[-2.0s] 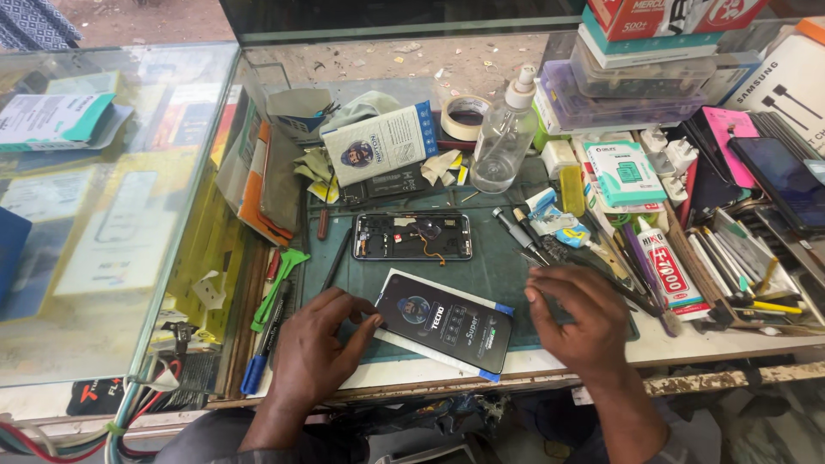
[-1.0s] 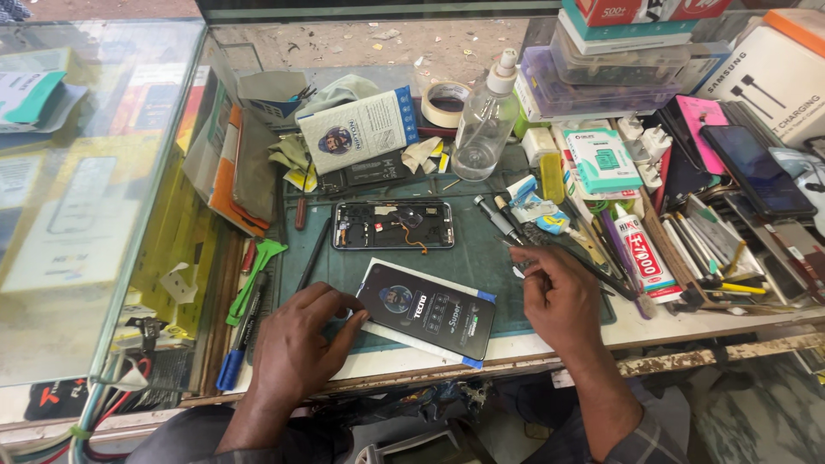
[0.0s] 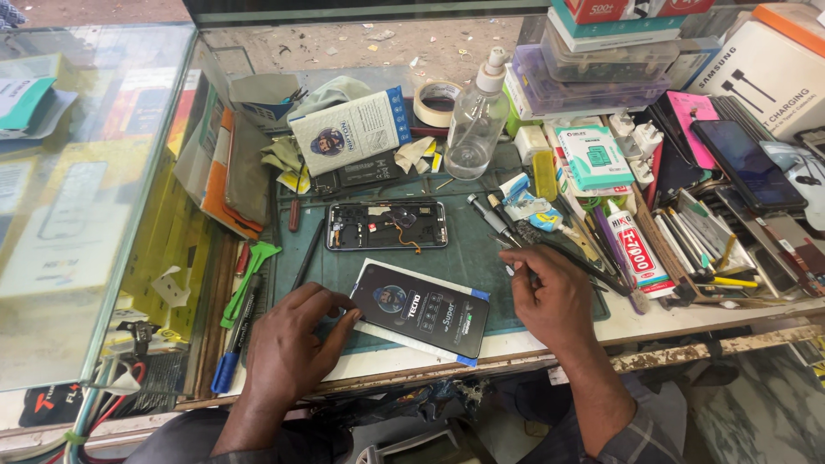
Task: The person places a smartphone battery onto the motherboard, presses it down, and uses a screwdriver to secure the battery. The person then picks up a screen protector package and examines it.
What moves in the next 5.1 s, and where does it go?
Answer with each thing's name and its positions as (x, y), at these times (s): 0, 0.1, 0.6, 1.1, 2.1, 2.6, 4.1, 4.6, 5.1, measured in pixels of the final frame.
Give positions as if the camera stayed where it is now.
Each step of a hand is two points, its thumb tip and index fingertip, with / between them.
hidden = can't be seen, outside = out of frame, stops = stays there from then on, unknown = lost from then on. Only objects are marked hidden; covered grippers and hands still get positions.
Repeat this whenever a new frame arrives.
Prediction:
left hand: (354, 315)/(347, 307) (354, 315)/(348, 309) (351, 315)/(345, 309) (352, 312)/(344, 308) (365, 327)/(345, 307) (366, 330)/(347, 306) (365, 332)/(348, 298) (342, 340)/(322, 290) (97, 138)/(21, 115)
right hand: (519, 263)/(507, 253) (517, 263)/(506, 253) (518, 265)/(506, 255) (518, 263)/(505, 254) (510, 265)/(499, 257) (507, 267)/(498, 256) (496, 275)/(489, 265) (498, 276)/(492, 264) (502, 274)/(498, 263)

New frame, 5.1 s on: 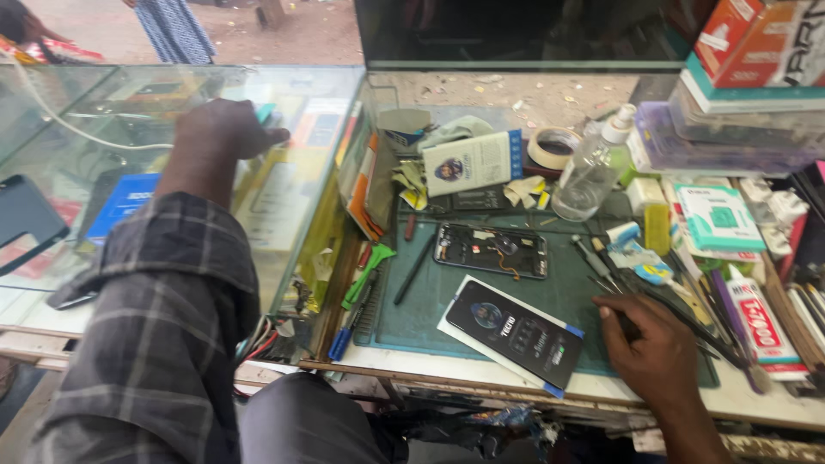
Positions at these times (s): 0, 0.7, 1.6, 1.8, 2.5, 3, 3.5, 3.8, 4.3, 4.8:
left hand: (285, 135)/(243, 113) (316, 171)/(303, 157) (274, 136)/(240, 84) (268, 137)/(239, 79) (178, 231)/(103, 149) (155, 222)/(85, 145) (411, 316)/(400, 248) (489, 337)/(474, 260) (486, 346)/(461, 262) (486, 345)/(461, 266)
right hand: (605, 310)/(602, 298) (603, 309)/(600, 297) (603, 312)/(599, 303) (601, 313)/(597, 302) (598, 311)/(594, 300) (602, 310)/(599, 300) (600, 305)/(597, 297) (595, 308)/(593, 300) (580, 313)/(582, 299) (531, 365)/(536, 294)

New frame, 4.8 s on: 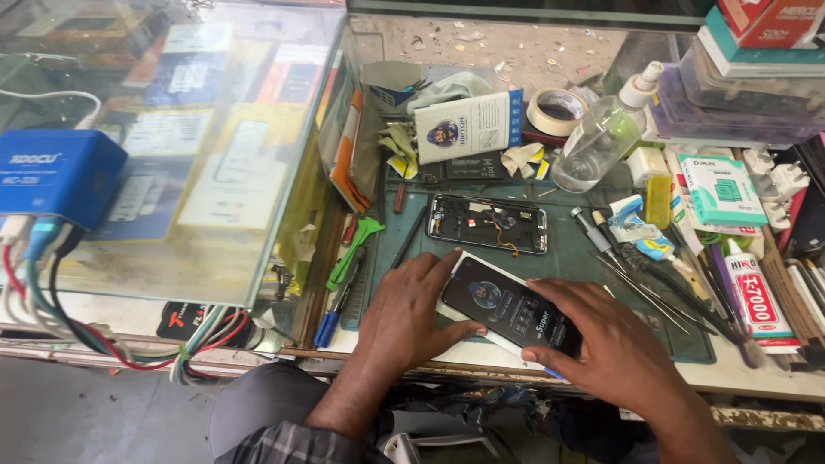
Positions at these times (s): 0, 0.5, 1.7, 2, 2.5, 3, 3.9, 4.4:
black phone screen on white backing card: (509, 309) (509, 311) (495, 258) (458, 195) (454, 227) (454, 238) (451, 252) (454, 255)
left hand: (480, 334)/(452, 250) (476, 333)/(452, 256) (467, 283)/(418, 209) (430, 195)/(462, 185) (421, 221)/(462, 210) (416, 239)/(461, 227) (418, 252)/(470, 241) (420, 247)/(475, 231)
right hand: (527, 353)/(533, 279) (532, 347)/(545, 274) (513, 275)/(506, 230) (476, 210)/(479, 172) (471, 236)/(482, 199) (464, 248)/(481, 198) (465, 248)/(478, 191) (488, 205)/(486, 187)

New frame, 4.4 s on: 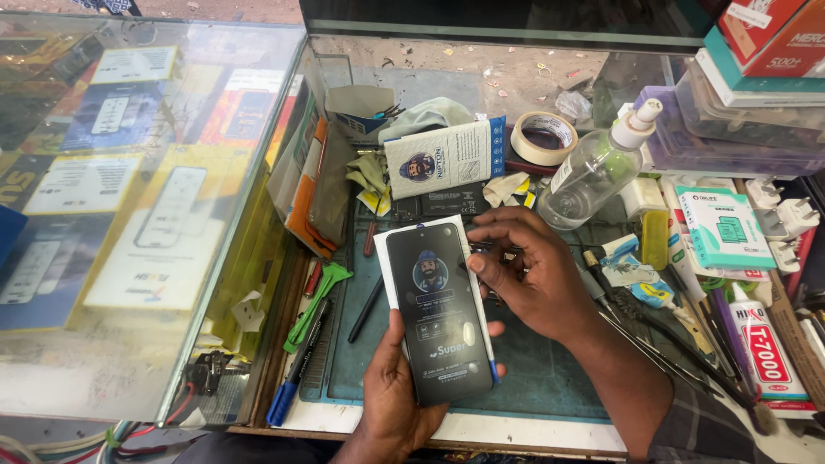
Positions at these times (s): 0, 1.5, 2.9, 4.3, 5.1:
left hand: (392, 311)/(458, 290) (394, 315)/(442, 301) stops
right hand: (472, 262)/(470, 238) (466, 285)/(460, 246) (465, 289)/(460, 248) (465, 284)/(461, 249) (475, 272)/(464, 245)

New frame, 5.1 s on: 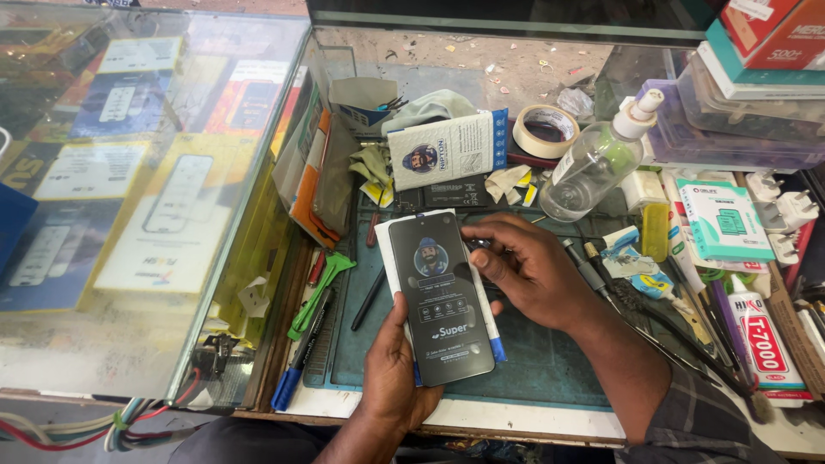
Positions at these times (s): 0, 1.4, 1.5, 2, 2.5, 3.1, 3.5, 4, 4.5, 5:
black phone screen on white backing card: (438, 298) (432, 293) (427, 293) (424, 294) (430, 296) (433, 277) (432, 285) (432, 286) (419, 279) (422, 280)
left hand: (397, 299)/(447, 289) (394, 301)/(442, 286) (391, 302)/(437, 286) (392, 301)/(439, 282) (397, 302)/(441, 283) (398, 280)/(440, 262) (395, 290)/(441, 277) (396, 290)/(440, 278) (386, 290)/(428, 273) (385, 291)/(429, 274)
right hand: (475, 260)/(465, 234) (484, 262)/(470, 237) (478, 278)/(462, 250) (461, 367)/(435, 273) (471, 394)/(432, 269) (483, 360)/(447, 253) (472, 340)/(446, 256) (468, 314)/(445, 261) (489, 323)/(458, 319) (480, 326)/(447, 306)

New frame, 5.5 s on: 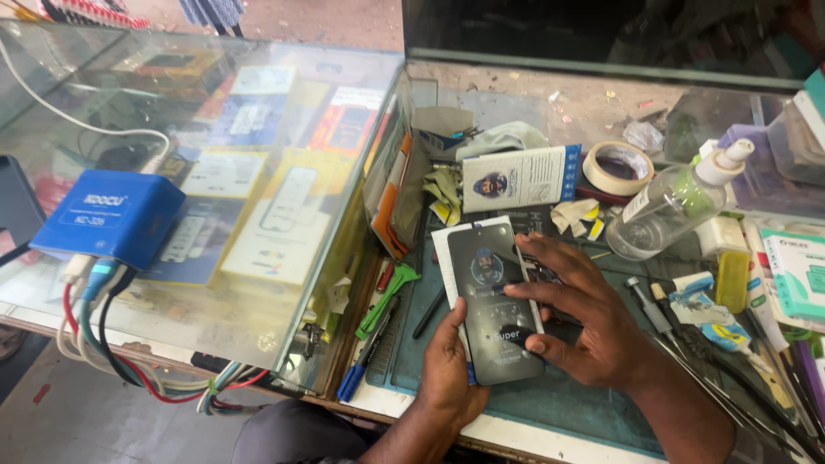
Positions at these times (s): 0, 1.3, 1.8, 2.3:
right hand: (523, 345)/(511, 291) (523, 408)/(502, 287) (511, 387)/(508, 277) (509, 385)/(507, 278)

